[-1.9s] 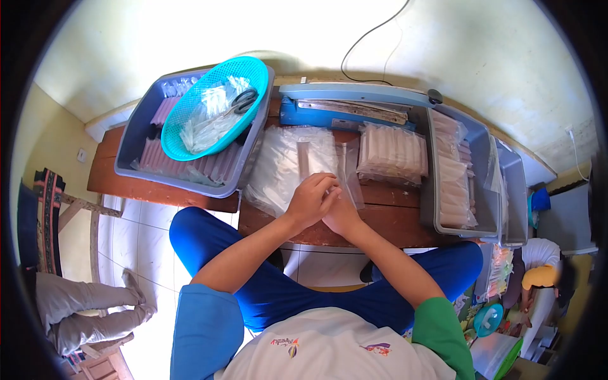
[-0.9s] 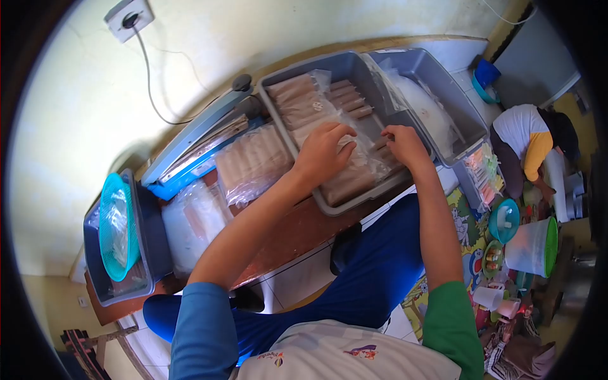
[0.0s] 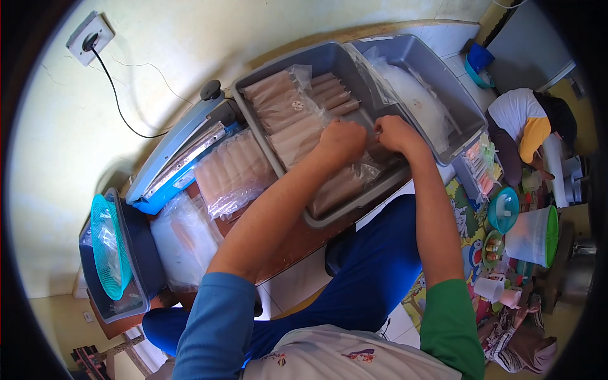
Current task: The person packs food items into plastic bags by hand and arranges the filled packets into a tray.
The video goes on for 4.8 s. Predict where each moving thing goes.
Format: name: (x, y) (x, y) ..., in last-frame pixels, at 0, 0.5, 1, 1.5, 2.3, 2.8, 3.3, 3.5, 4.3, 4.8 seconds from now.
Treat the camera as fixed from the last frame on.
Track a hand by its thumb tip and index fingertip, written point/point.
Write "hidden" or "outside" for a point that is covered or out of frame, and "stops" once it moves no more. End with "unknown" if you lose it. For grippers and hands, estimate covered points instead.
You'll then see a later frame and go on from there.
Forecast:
brown ice pop tube: (371, 136) (368, 121) (243, 207) (225, 252) (217, 265) (197, 234) (194, 229) (194, 227) (186, 231) (189, 230)
left hand: (358, 147)/(355, 142) (367, 141)/(359, 121) (240, 227)/(234, 203) (208, 274)/(197, 258) (198, 263)/(193, 263) (195, 265)/(191, 264) (196, 264)/(190, 264) (196, 264)/(191, 263) (199, 266)/(191, 265) (212, 251)/(205, 244)
right hand: (380, 135)/(378, 132) (371, 111)/(376, 109) (248, 213)/(245, 201) (230, 255)/(220, 250) (221, 280)/(209, 277) (209, 263)/(205, 256) (203, 253)/(193, 242) (203, 250)/(195, 239) (208, 257)/(199, 248) (234, 242)/(231, 236)

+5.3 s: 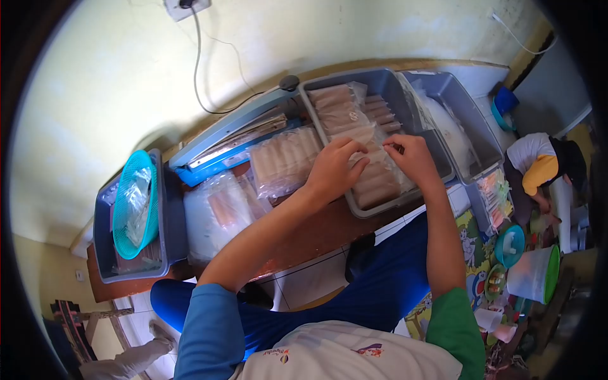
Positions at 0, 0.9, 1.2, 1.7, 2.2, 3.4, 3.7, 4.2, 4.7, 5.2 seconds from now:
brown ice pop tube: hidden (410, 156) (410, 157) (416, 136) (397, 141) (246, 244) (248, 254) (248, 258) (241, 246) (224, 217)
left hand: (365, 160)/(363, 152) (395, 169)/(394, 166) (396, 170)/(393, 167) (413, 151)/(408, 141) (385, 160)/(383, 142) (249, 247)/(239, 232) (252, 239)/(242, 227) (240, 233)/(239, 223) (237, 232)/(236, 229) (237, 232)/(235, 231)
right hand: (387, 148)/(386, 143) (420, 166)/(411, 159) (419, 163)/(415, 160) (416, 133)/(421, 132) (399, 127)/(403, 129) (272, 248)/(269, 241) (278, 255)/(277, 249) (276, 262)/(274, 257) (261, 256)/(256, 249) (248, 237)/(244, 229)

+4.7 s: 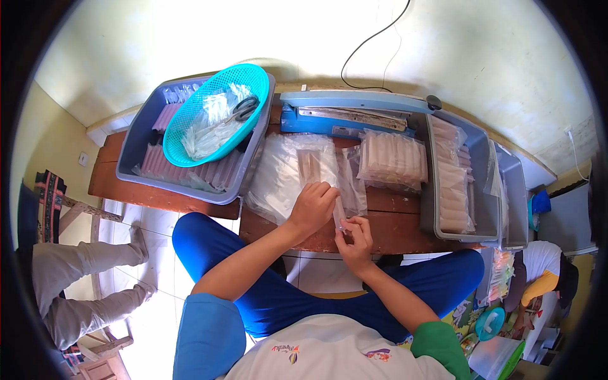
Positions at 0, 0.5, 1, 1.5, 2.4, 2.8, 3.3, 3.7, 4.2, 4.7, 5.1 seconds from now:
brown ice pop tube: (339, 214) (325, 178) (321, 168) (320, 168) (322, 167) (322, 168) (322, 166) (323, 166) (328, 167) (328, 167) hidden
left hand: (333, 198)/(336, 195) (335, 199)/(334, 196) (335, 198)/(334, 195) (336, 198)/(335, 195) (333, 198)/(333, 196) (335, 199)/(334, 198) (334, 199)/(334, 198) (341, 203)/(338, 198) (354, 206)/(357, 201) (450, 204)/(453, 195) (474, 210)/(475, 209)
right hand: (339, 232)/(342, 222) (328, 208)/(330, 199) (326, 195)/(329, 177) (324, 190)/(326, 168) (322, 193)/(327, 163) (324, 190)/(327, 165) (324, 189)/(327, 166) (337, 214)/(343, 184) (376, 235)/(380, 220) (472, 202)/(471, 198) (478, 219)/(472, 212)

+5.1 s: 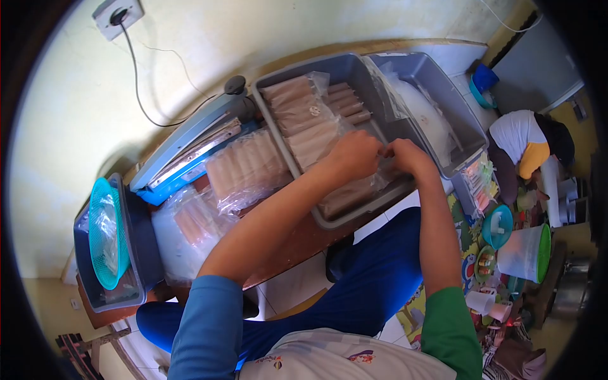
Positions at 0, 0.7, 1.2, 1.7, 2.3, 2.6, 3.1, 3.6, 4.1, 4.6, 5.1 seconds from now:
brown ice pop tube: hidden (388, 165) (392, 125) (272, 205) (230, 248) (235, 250) (221, 258) (206, 244) (201, 234) (202, 219) (202, 223)
left hand: (374, 160)/(376, 156) (373, 176)/(371, 172) (396, 145)/(388, 132) (269, 221)/(264, 199) (222, 261)/(207, 243) (217, 254)/(211, 244) (207, 249)/(203, 248) (201, 250)/(197, 250) (200, 250)/(196, 250) (203, 254)/(196, 241) (204, 268)/(203, 252)
right hand: (396, 158)/(385, 154) (398, 162)/(395, 160) (388, 120)/(392, 112) (286, 206)/(284, 191) (243, 241)/(239, 236) (248, 243)/(244, 239) (239, 272)/(230, 268) (217, 258)/(211, 252) (212, 246)/(206, 241) (218, 233)/(207, 216) (218, 241)/(211, 229)

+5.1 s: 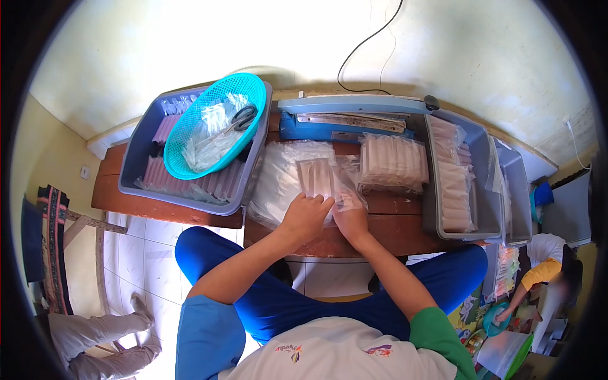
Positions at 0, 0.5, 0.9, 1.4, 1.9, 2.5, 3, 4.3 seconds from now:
brown ice pop tube: hidden hidden hidden hidden hidden hidden (473, 218) (481, 189)
left hand: (318, 218)/(328, 203) (320, 220)/(331, 203) (321, 221)/(333, 204) (322, 221)/(334, 203) (363, 219)/(362, 203) (465, 211)/(468, 201) (466, 219)/(463, 218) (474, 200)/(477, 185)
right hand: (337, 203)/(339, 189) (337, 202)/(336, 189) (338, 201)/(338, 186) (339, 203)/(339, 179) (376, 223)/(374, 217) (482, 209)/(477, 203) (474, 224)/(470, 221) (488, 187)/(491, 183)

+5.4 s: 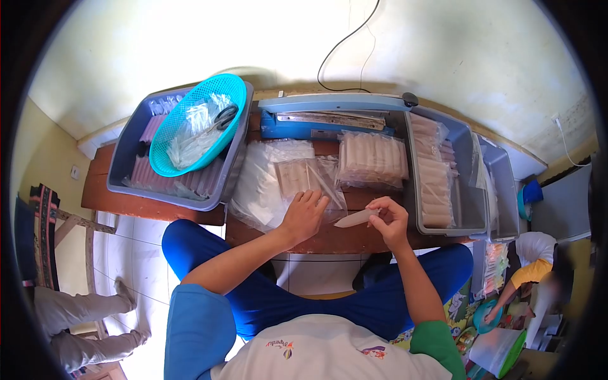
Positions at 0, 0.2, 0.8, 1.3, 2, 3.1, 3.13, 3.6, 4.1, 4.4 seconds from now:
clear plastic bag: (310, 182) (309, 181) (308, 182) (305, 180) (305, 181) (301, 180) (302, 180) (300, 180) (295, 180) (293, 180)
brown ice pop tube: (355, 218) (346, 220) (329, 204) (324, 191) (324, 186) (317, 178) (317, 179) (315, 177) (310, 176) (307, 176)
left hand: (322, 215)/(325, 201) (321, 209)/(320, 203) (321, 205)/(318, 202) (318, 207)/(316, 204) (318, 208)/(316, 205) (319, 210)/(319, 207) (320, 210)/(319, 207) (319, 212)/(319, 207) (316, 213)/(316, 207) (308, 213)/(311, 203)
right hand: (370, 217)/(371, 208) (359, 224)/(360, 214) (331, 223)/(330, 216) (328, 222)/(327, 215) (329, 208)/(331, 176) (329, 191)/(323, 172) (329, 191)/(323, 172) (327, 191)/(322, 173) (319, 193)/(317, 173) (316, 195)/(316, 174)

